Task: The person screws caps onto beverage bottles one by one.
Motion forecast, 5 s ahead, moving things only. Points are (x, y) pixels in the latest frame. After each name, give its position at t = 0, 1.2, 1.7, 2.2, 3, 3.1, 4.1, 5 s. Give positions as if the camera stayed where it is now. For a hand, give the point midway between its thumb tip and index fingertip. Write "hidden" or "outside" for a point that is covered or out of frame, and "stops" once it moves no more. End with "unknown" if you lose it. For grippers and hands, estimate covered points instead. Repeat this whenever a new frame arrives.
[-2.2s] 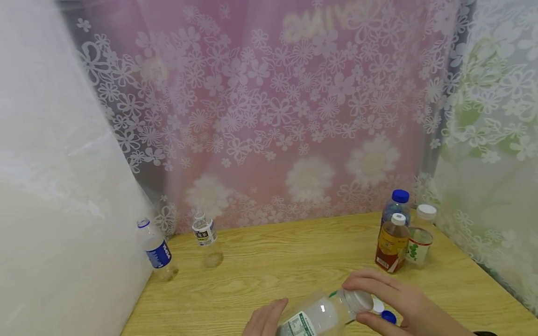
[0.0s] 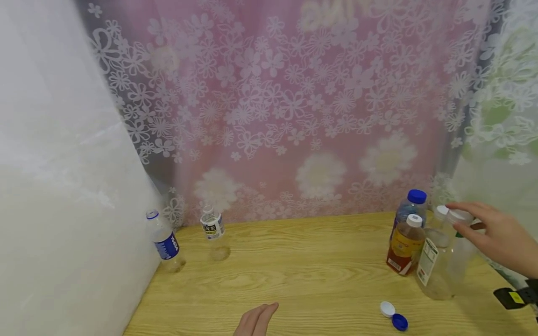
left hand: (289, 319) (286, 320) (286, 320) (284, 318) (254, 271) (249, 265) (212, 223) (218, 228)
right hand: (449, 214) (434, 235) (401, 271) (382, 293) (379, 302) (379, 303) (384, 314) (386, 317)

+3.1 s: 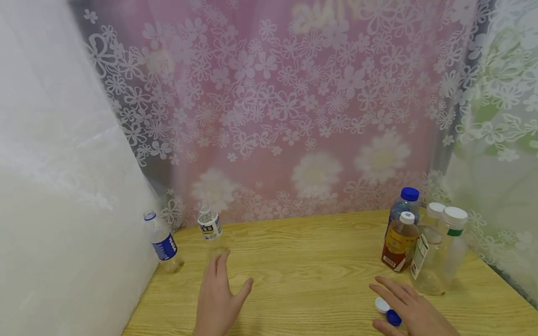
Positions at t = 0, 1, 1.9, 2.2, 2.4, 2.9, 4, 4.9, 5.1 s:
small clear bottle with black-white label: (212, 233) (211, 230) (210, 232) (213, 233) (220, 234) (233, 243) (259, 288) (270, 300) (272, 303)
left hand: (245, 264) (209, 224) (215, 228) (220, 228) (225, 227) (240, 237) (268, 284) (282, 296) (284, 296)
right hand: (372, 299) (378, 309) (380, 312) (380, 313) (380, 314) (378, 312) (374, 305) (376, 312) (375, 310)

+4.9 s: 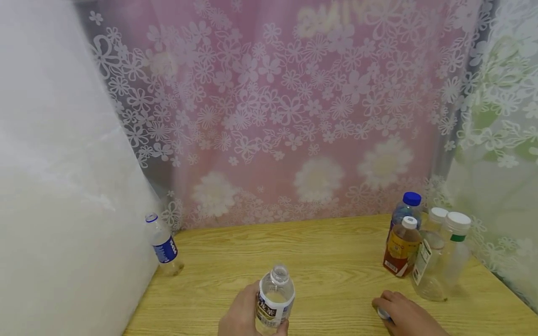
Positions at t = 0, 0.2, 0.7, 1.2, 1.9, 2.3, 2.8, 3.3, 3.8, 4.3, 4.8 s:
small clear bottle with black-white label: (274, 304) (276, 308) (288, 314) (298, 317) (304, 321) (304, 322) (307, 324) stops
white bottle cap with blue logo: (383, 313) (383, 312) (374, 300) (354, 294) (336, 291) (339, 285) (329, 303) (333, 308) (336, 313) (338, 319) (337, 315)
left hand: (285, 300) (287, 301) (302, 315) (301, 315) (308, 317) stops
right hand: (378, 317) (378, 315) (363, 303) (348, 294) (334, 294) (338, 289) (325, 302) (329, 309) (331, 313) (334, 320) (331, 314)

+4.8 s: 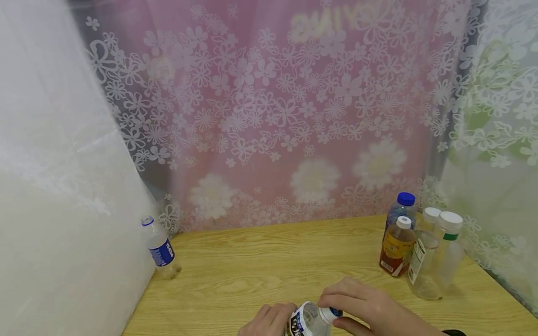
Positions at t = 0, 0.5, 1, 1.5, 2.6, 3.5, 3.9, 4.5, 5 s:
small clear bottle with black-white label: (305, 325) (307, 327) (308, 327) (308, 326) (309, 327) (314, 319) (348, 280) (387, 255) (385, 253)
white bottle cap with blue logo: (332, 313) (336, 316) (338, 316) (338, 322) (338, 322) (340, 302) (366, 255) (392, 224) (393, 223)
left hand: (305, 317) (310, 324) (312, 324) (311, 322) (311, 321) (313, 313) (304, 314) (297, 312) (293, 312)
right hand: (327, 313) (331, 317) (333, 312) (332, 319) (333, 320) (336, 302) (362, 257) (389, 224) (390, 223)

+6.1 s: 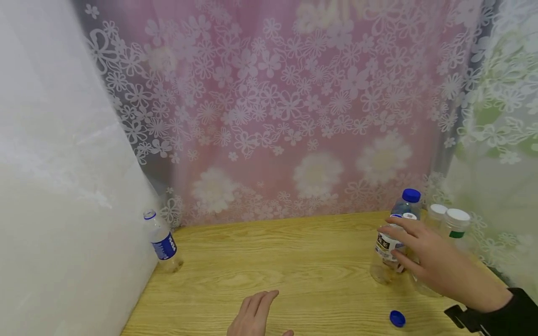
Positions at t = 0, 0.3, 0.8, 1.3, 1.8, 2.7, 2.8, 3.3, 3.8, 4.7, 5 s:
clear bottle with blue label: (163, 244) (163, 244) (163, 244) (163, 244) (163, 244) (162, 240) (162, 240) (169, 241) (192, 240) (234, 251) (249, 262)
left hand: (291, 308) (290, 308) (287, 305) (245, 272) (185, 244) (164, 236) (163, 237) (171, 238) (195, 236) (239, 248) (255, 260)
right hand: (387, 243) (379, 263) (370, 288) (366, 297) (368, 301) (376, 308) (376, 309) (376, 310) (377, 312) (381, 313) (382, 313)

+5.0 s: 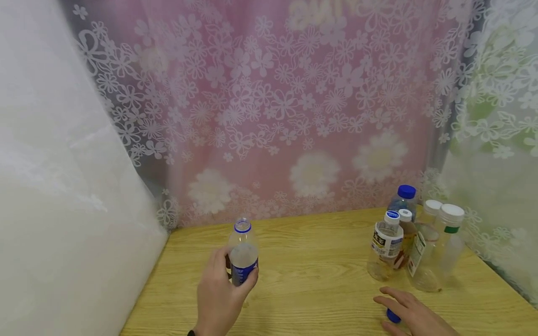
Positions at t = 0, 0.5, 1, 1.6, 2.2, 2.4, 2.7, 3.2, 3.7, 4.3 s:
clear bottle with blue label: (244, 262) (265, 280) (273, 287) (281, 295) (293, 306) (296, 309) (300, 313) (306, 317) (308, 318) (308, 321)
blue bottle cap: (393, 315) (393, 315) (389, 323) (388, 317) (371, 302) (365, 296) (359, 283) (339, 277) (336, 289) (337, 293)
left hand: (250, 260) (273, 276) (282, 283) (288, 292) (298, 303) (301, 306) (305, 308) (312, 313) (311, 314) (300, 304)
right hand: (378, 310) (381, 314) (384, 328) (381, 320) (362, 305) (356, 299) (352, 286) (340, 285) (334, 290) (338, 294)

